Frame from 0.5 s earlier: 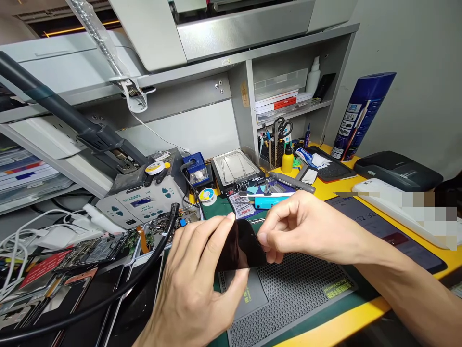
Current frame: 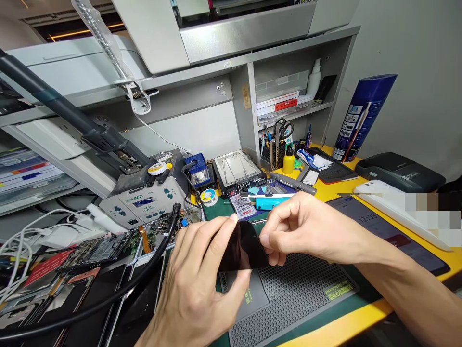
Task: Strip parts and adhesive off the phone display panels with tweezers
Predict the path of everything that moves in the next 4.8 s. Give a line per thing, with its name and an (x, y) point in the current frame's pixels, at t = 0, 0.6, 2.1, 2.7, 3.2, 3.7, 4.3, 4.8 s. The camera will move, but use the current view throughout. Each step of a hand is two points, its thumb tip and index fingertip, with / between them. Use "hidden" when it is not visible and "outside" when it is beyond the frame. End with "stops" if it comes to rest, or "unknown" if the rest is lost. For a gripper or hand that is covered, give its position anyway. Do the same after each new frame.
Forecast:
left hand: (233, 257)/(236, 222) (236, 260)/(236, 222) (241, 258)/(237, 218) (240, 255)/(231, 217) (237, 252)/(228, 217) (233, 249)/(224, 214) (233, 251)/(226, 214) (237, 254)/(231, 216)
right hand: (269, 246)/(266, 252) (260, 245)/(270, 254) (260, 239)/(267, 246) (263, 237)/(263, 243) (260, 236)/(260, 241) (254, 240)/(249, 231) (256, 237)/(249, 221) (258, 238)/(251, 222)

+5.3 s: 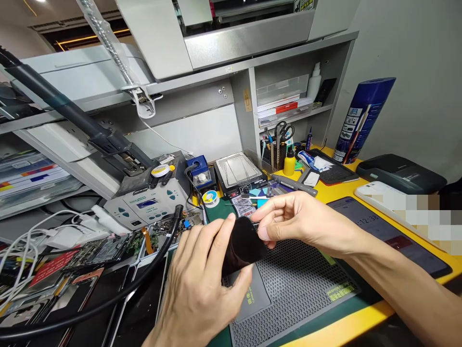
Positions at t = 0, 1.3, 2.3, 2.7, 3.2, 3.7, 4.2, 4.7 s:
black phone display panel: (239, 246) (243, 242) (242, 243) (242, 243) (242, 243) (244, 248) (244, 254) (246, 257)
left hand: (238, 255)/(234, 219) (238, 249)/(240, 220) (237, 251)/(239, 220) (236, 251)/(240, 221) (235, 254)/(242, 222) (240, 260)/(245, 224) (247, 266)/(246, 224) (249, 266)/(250, 223)
right hand: (261, 238)/(253, 224) (262, 235)/(255, 237) (262, 236)/(255, 235) (262, 236)/(254, 236) (263, 243)/(255, 241) (265, 244)/(256, 229) (267, 245)/(258, 232) (269, 246)/(261, 241)

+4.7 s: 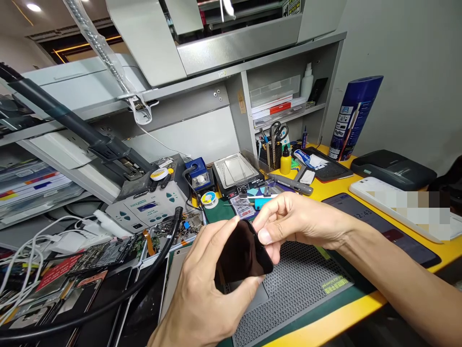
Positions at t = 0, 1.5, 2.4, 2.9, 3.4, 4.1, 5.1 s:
black phone display panel: (241, 254) (237, 258) (235, 248) (234, 242) (238, 249) (248, 260) (257, 310)
left hand: (246, 262)/(244, 222) (247, 268)/(240, 221) (239, 257)/(231, 218) (234, 252)/(228, 220) (236, 258)/(233, 223) (236, 243)/(219, 220) (235, 270)/(239, 267)
right hand: (261, 242)/(255, 238) (256, 238)/(261, 245) (253, 238)/(260, 238) (256, 238)/(260, 239) (257, 251)/(260, 246) (249, 215)/(246, 215) (257, 260)/(251, 264)

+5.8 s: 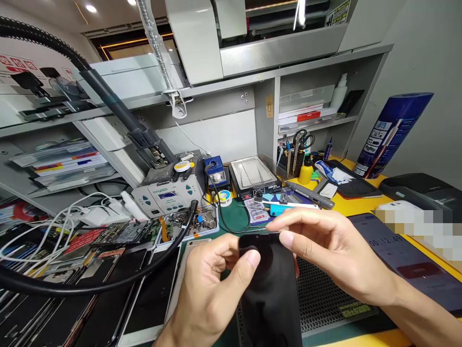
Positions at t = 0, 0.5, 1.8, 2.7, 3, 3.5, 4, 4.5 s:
black phone display panel: (269, 291) (265, 280) (232, 248) (233, 249) (236, 257) (233, 266) stops
metal tweezers: (261, 228) (261, 228) (261, 230) (261, 244) (266, 248) (257, 251) (258, 253) (261, 243)
left hand: (255, 255)/(257, 272) (251, 260)/(259, 267) (223, 231)/(225, 233) (239, 247)/(243, 246) (245, 254)/(251, 251) (244, 258)/(254, 258) (244, 259)/(254, 262) (243, 262)/(256, 262)
right hand: (281, 234)/(269, 234) (292, 250)/(278, 252) (265, 228)/(263, 215) (262, 250)/(276, 269) (269, 254)/(287, 275) (266, 267)/(285, 294) (264, 271)/(284, 302) (265, 263)/(285, 289)

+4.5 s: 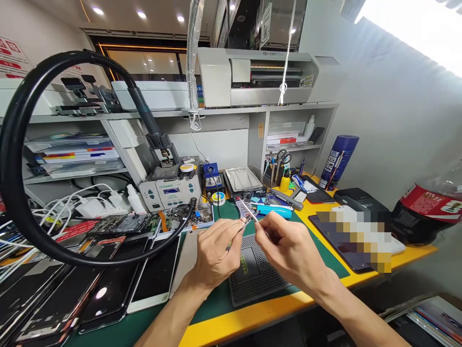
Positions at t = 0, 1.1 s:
black phone display panel: (235, 232) (244, 247)
metal tweezers: (253, 217) (251, 203)
left hand: (240, 233)/(250, 228) (234, 220)/(234, 213)
right hand: (255, 228)/(267, 240) (243, 214)/(260, 220)

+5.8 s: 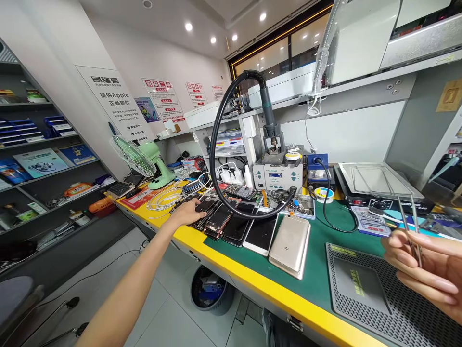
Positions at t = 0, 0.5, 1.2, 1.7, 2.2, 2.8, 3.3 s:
black phone display panel: (201, 209) (202, 210) (219, 217) (219, 217) (218, 216) (215, 212) (198, 238)
left hand: (203, 211)/(201, 206) (204, 212)/(202, 206) (218, 222)/(214, 217) (218, 220)/(214, 215) (216, 219)/(213, 213) (218, 216)/(212, 212) (191, 243)/(206, 248)

